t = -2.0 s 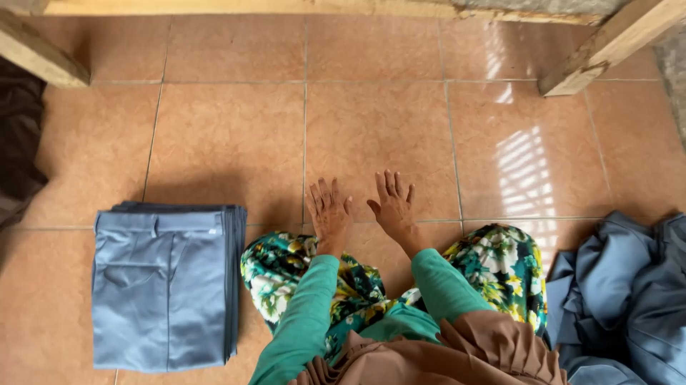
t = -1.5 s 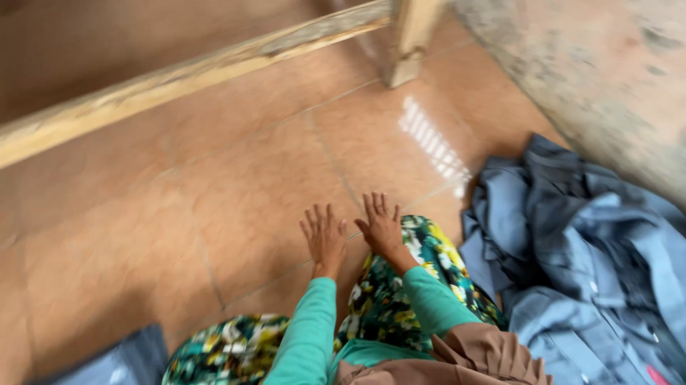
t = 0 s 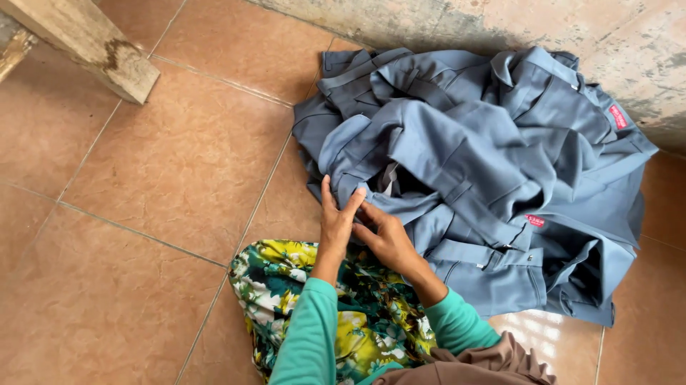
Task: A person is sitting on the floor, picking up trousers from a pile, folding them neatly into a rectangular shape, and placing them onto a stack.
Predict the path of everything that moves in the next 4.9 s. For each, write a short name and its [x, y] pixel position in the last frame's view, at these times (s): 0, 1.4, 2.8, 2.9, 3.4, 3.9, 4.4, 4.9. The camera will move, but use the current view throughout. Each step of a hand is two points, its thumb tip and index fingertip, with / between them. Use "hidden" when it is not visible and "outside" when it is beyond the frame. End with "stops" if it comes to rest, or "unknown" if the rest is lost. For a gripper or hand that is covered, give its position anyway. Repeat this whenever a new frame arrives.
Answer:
blue-grey trousers: [429, 155] [244, 260] [251, 268] [250, 261] [189, 250] [144, 319] [94, 365] outside
left hand: [361, 188]/[324, 174] [143, 349]/[142, 341] [152, 314]/[136, 323] [140, 302]/[120, 309] outside outside outside outside
right hand: [347, 227]/[345, 200] [162, 203]/[143, 194] [214, 329]/[189, 308] [215, 313]/[191, 290] [189, 320]/[158, 321] [169, 375]/[146, 383] outside/[147, 384] [209, 311]/[199, 314]

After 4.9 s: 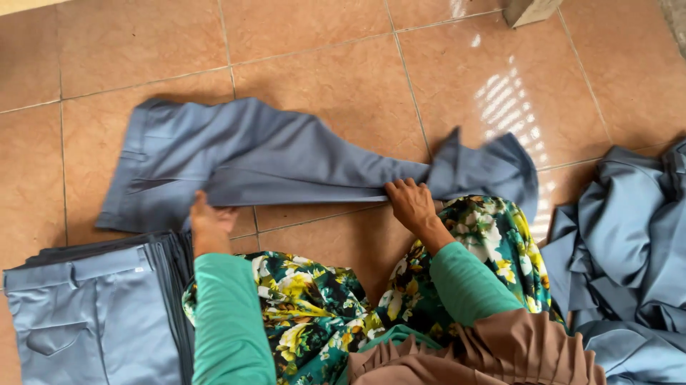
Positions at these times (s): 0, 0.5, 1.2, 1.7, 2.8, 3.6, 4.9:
blue-grey trousers: [316, 160] [286, 165] [287, 160] [264, 180] [262, 179] [258, 182] [314, 153]
left hand: [193, 190]/[211, 202] [179, 201]/[196, 215] [118, 188]/[124, 196] [195, 208]/[165, 220] [266, 211]/[231, 201] [284, 222]/[278, 210] [411, 178]/[416, 177]
right hand: [397, 199]/[392, 194] [406, 181]/[407, 169] [454, 160]/[446, 159] [431, 173]/[445, 152] [434, 219]/[430, 188] [426, 186]/[451, 181] [448, 100]/[451, 89]

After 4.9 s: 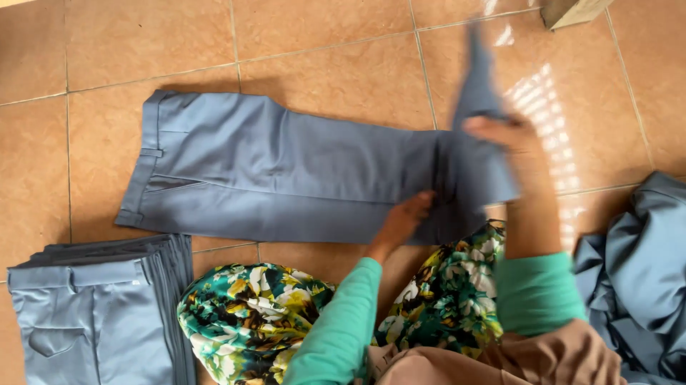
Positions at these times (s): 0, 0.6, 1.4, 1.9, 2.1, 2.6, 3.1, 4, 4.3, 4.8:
blue-grey trousers: [316, 171] [291, 170] [298, 178] [304, 173] [300, 172] [287, 178] [281, 178] [293, 167] [288, 172] [288, 175]
left hand: [420, 198]/[427, 194] [320, 192]/[312, 184] [397, 228]/[400, 210] [402, 229]/[406, 216] [369, 209]/[375, 200] [302, 191]/[292, 189] [305, 198]/[273, 196] [303, 169]/[289, 162] [300, 198]/[279, 181] [290, 213]/[286, 202]
right hand: [466, 129]/[471, 113] [467, 171]/[468, 160] [443, 140]/[443, 138] [477, 107]/[475, 95] [458, 139]/[457, 133] [421, 201]/[414, 191] [431, 197]/[433, 182] [410, 234]/[411, 238] [403, 242]/[401, 240] [421, 208]/[436, 189]

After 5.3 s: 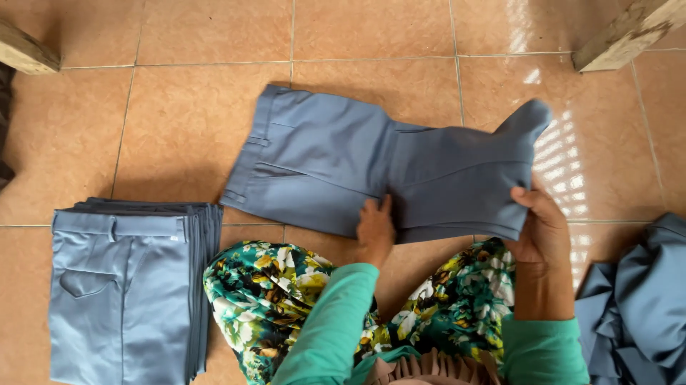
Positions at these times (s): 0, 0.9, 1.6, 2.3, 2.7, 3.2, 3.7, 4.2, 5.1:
blue-grey trousers: [381, 171] [384, 184] [359, 193] [383, 170] [378, 168] [378, 166] [383, 165] [384, 176] [380, 176]
left hand: [388, 220]/[388, 195] [327, 199]/[305, 193] [311, 209]/[312, 200] [326, 182]/[316, 169] [322, 220]/[310, 217] [330, 227]/[319, 228] [303, 208]/[304, 209] [318, 212]/[315, 217] [322, 173]/[308, 172]
right hand: [511, 191]/[501, 161] [422, 234]/[428, 212] [412, 251]/[398, 213] [428, 224]/[444, 207] [430, 239]/[439, 226] [424, 235]/[435, 213] [466, 209]/[476, 188] [461, 230]/[461, 213] [444, 222]/[455, 206]

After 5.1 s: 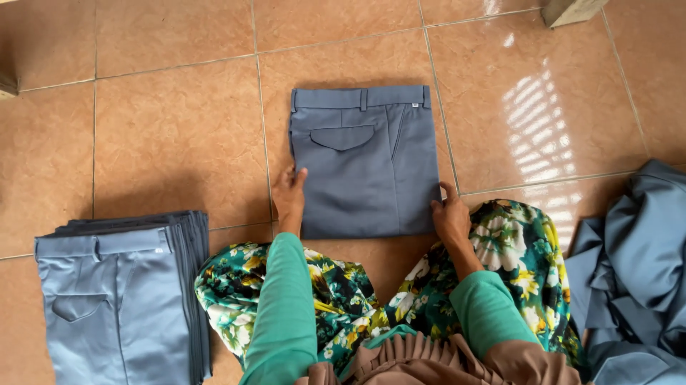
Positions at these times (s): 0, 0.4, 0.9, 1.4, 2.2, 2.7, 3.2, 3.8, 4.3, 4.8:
blue-grey trousers: [364, 164] [363, 163] [365, 159] [365, 162] [357, 204] [199, 242] [136, 313] [135, 311] [117, 325] [117, 325]
left hand: [305, 168]/[292, 168] [295, 159]/[287, 147] [340, 165]/[329, 147] [381, 214]/[383, 235] [350, 242]/[342, 240] [120, 316]/[119, 297] outside outside [147, 289]/[112, 289] [199, 228]/[163, 221]
right hand: [434, 201]/[443, 184] [430, 193]/[442, 176] [395, 163]/[407, 141] [424, 183]/[441, 156] [422, 168]/[419, 178] [262, 140]/[254, 119] [170, 269]/[178, 233] [178, 249]/[181, 213] [169, 278]/[131, 260] [218, 223]/[196, 197]

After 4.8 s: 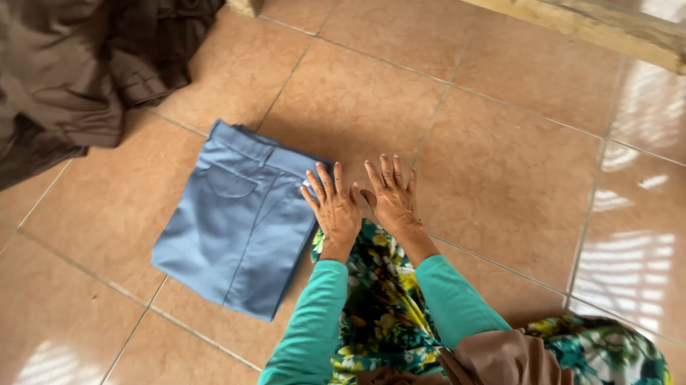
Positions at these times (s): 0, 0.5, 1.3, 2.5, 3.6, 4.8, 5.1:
blue-grey trousers: hidden hidden outside outside outside [667, 350] [586, 277]
left hand: [353, 186]/[335, 165] [412, 196]/[397, 174] [611, 280]/[602, 251] outside outside [535, 169]/[513, 171] [405, 152]/[392, 161]
right hand: [362, 191]/[367, 162] [418, 203]/[433, 177] [615, 288]/[650, 280] outside outside [553, 297]/[571, 273] [499, 259]/[489, 229]

